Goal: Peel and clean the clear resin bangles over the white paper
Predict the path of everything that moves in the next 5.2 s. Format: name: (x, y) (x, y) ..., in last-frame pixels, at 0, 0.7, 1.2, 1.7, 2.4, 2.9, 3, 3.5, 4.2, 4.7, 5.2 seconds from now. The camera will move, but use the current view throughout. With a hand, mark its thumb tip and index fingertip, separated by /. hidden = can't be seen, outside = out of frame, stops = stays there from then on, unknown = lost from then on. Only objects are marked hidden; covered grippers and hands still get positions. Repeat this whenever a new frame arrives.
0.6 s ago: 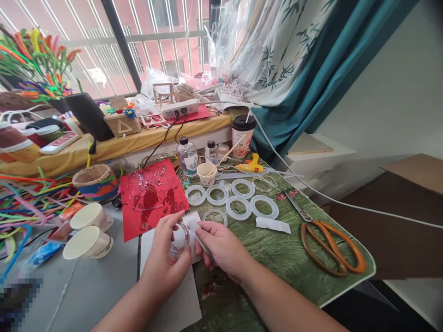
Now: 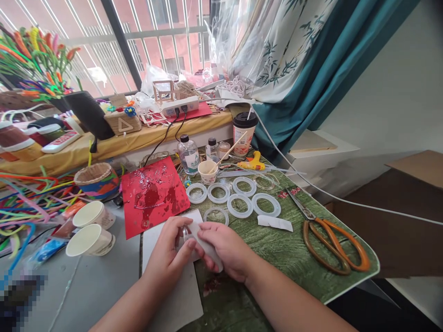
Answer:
clear resin bangle: (183, 238) (187, 236) (182, 233) (183, 240) (183, 233) (179, 239) (182, 235) (191, 239) (192, 235) (191, 233) (183, 230)
small white sandpaper strip: (204, 243) (191, 236) (187, 240) (184, 243) (187, 226) (181, 246) (185, 238) (203, 239) (196, 231) (196, 230) (206, 231)
left hand: (193, 236)/(192, 224) (185, 232)/(195, 219) (182, 228)/(189, 221) (179, 226)/(186, 219) (175, 220)/(187, 221) (173, 219)/(185, 222) (177, 223)/(186, 219) (197, 241)/(196, 217) (197, 238)/(198, 212) (195, 237)/(197, 210) (185, 232)/(190, 211)
right hand: (190, 229)/(191, 242) (190, 250)/(190, 264) (187, 257)/(191, 267) (188, 256)/(188, 267) (187, 251)/(181, 257) (179, 258)/(184, 271) (183, 247)/(189, 263) (196, 224)/(191, 240) (197, 227)/(200, 251) (196, 225)/(202, 252) (202, 222)/(195, 228)

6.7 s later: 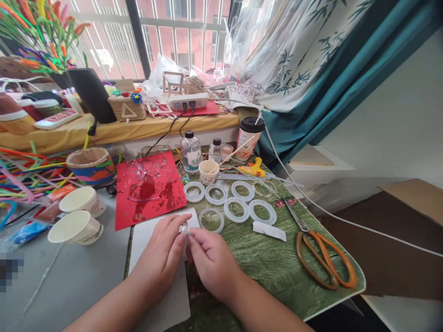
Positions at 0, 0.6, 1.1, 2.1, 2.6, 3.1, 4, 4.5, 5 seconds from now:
clear resin bangle: (183, 231) (175, 230) (184, 236) (186, 235) (177, 247) (175, 253) (171, 248) (147, 240) (160, 238)
small white sandpaper strip: (185, 228) (174, 248) (188, 233) (189, 229) (182, 245) (180, 252) (181, 236) (170, 254) (204, 219)
left hand: (184, 233)/(191, 216) (175, 222)/(183, 212) (188, 236)/(192, 219) (183, 230)/(192, 220) (179, 223)/(187, 221) (178, 219)/(174, 240) (172, 210)/(163, 238) (159, 203)/(153, 231) (158, 219)/(170, 221)
right hand: (186, 235)/(191, 254) (185, 254)/(180, 264) (183, 232)/(184, 251) (189, 248)/(194, 263) (185, 250)/(191, 264) (181, 252)/(186, 267) (183, 257)/(178, 269) (182, 257)/(181, 269) (194, 222)/(192, 223)

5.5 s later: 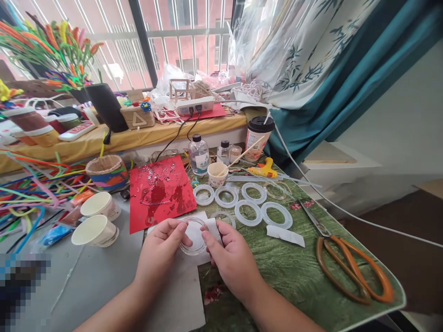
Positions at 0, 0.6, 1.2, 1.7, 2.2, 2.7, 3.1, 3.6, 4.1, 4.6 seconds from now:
clear resin bangle: (193, 236) (200, 221) (194, 236) (169, 236) (197, 243) (195, 241) (194, 237) (198, 237) (194, 240) (189, 238)
small white sandpaper strip: (213, 229) (219, 243) (202, 244) (203, 227) (202, 244) (197, 246) (199, 235) (203, 237) (203, 234) (203, 227)
left hand: (186, 222)/(188, 230) (197, 238)/(207, 233) (198, 243)/(198, 217) (163, 216)/(178, 209) (202, 249)/(209, 228) (196, 244)/(205, 233) (196, 241)/(201, 220) (194, 241)/(203, 221) (194, 246)/(201, 222) (192, 240)/(196, 216)
right hand: (201, 230)/(198, 234) (214, 217)/(202, 226) (190, 257)/(186, 260) (200, 237)/(193, 248) (196, 247)/(195, 256) (196, 252)/(205, 273) (196, 242)/(202, 264) (202, 240)/(208, 262) (200, 241)/(206, 263) (202, 228)/(201, 247)

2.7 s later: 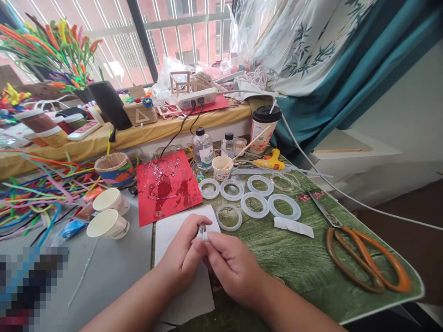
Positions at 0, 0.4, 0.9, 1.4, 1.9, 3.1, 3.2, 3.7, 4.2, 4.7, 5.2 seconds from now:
small white sandpaper strip: (204, 237) (205, 227) (209, 228) (210, 225) (209, 219) (208, 231) (208, 230) (205, 232) (206, 227) stops
left hand: (203, 235)/(211, 225) (203, 233)/(206, 212) (201, 233)/(209, 213) (201, 237)/(207, 214) (199, 232)/(201, 209) (209, 240)/(215, 218) (212, 240)/(215, 217) (205, 239)/(212, 217) (202, 232)/(209, 213) (205, 232)/(213, 217) (204, 231)/(212, 216)
right hand: (203, 242)/(212, 262) (203, 233)/(210, 254) (208, 231)/(215, 252) (207, 232)/(213, 253) (208, 219)/(208, 238) (206, 227)/(206, 246) (208, 228)/(210, 249) (206, 235)/(209, 252) (208, 234)/(214, 250) (208, 228)/(214, 248) (206, 236)/(213, 254)

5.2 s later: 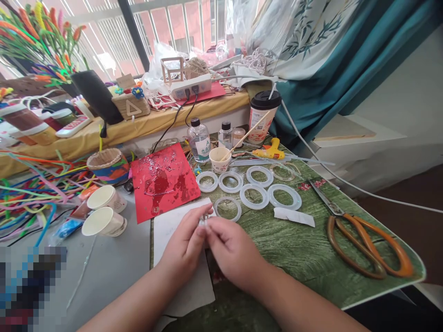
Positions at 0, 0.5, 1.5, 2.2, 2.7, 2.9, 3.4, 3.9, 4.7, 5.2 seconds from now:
clear resin bangle: (204, 223) (204, 227) (202, 224) (207, 228) (201, 227) (198, 230) (203, 228) (203, 228) (187, 229) (187, 228)
small white sandpaper strip: (204, 222) (208, 225) (204, 222) (208, 222) (196, 236) (203, 229) (204, 222) (208, 224) (200, 226) (201, 230)
left hand: (201, 226)/(210, 209) (205, 230)/(210, 209) (198, 223)/(210, 215) (211, 237)/(211, 208) (193, 216)/(212, 214) (189, 217)/(206, 210) (202, 239)/(209, 207) (207, 241)/(208, 210) (198, 218)/(200, 223) (201, 220)/(200, 218)
right hand: (204, 230)/(211, 248) (205, 221)/(210, 241) (206, 234)/(212, 250) (206, 216)/(201, 232) (204, 251)/(194, 254) (205, 236)/(200, 248) (204, 223)/(207, 242) (202, 226)/(203, 244) (198, 233)/(201, 253) (198, 235)/(194, 249)

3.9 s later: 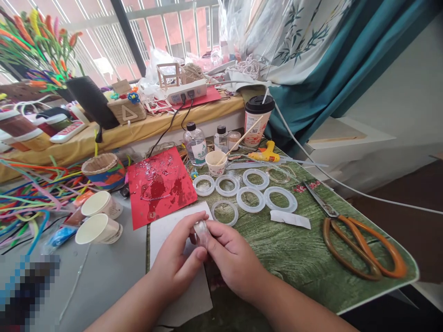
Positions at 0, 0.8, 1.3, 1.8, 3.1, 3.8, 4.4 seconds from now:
clear resin bangle: (199, 234) (182, 235) (183, 234) (200, 238) (195, 233) stops
small white sandpaper strip: (204, 230) (196, 232) (197, 236) (203, 233) (198, 234) (196, 231) (198, 230)
left hand: (203, 247)/(204, 215) (194, 223)/(197, 228) (197, 226)/(196, 224) (197, 234)/(208, 217) (192, 232)/(203, 217) (190, 222)/(204, 218) (197, 232)/(205, 213)
right hand: (197, 232)/(199, 250) (194, 239)/(197, 260) (194, 242)/(190, 256) (197, 235)/(196, 249) (201, 244)/(193, 256) (200, 239)/(197, 257) (203, 234)/(199, 250)

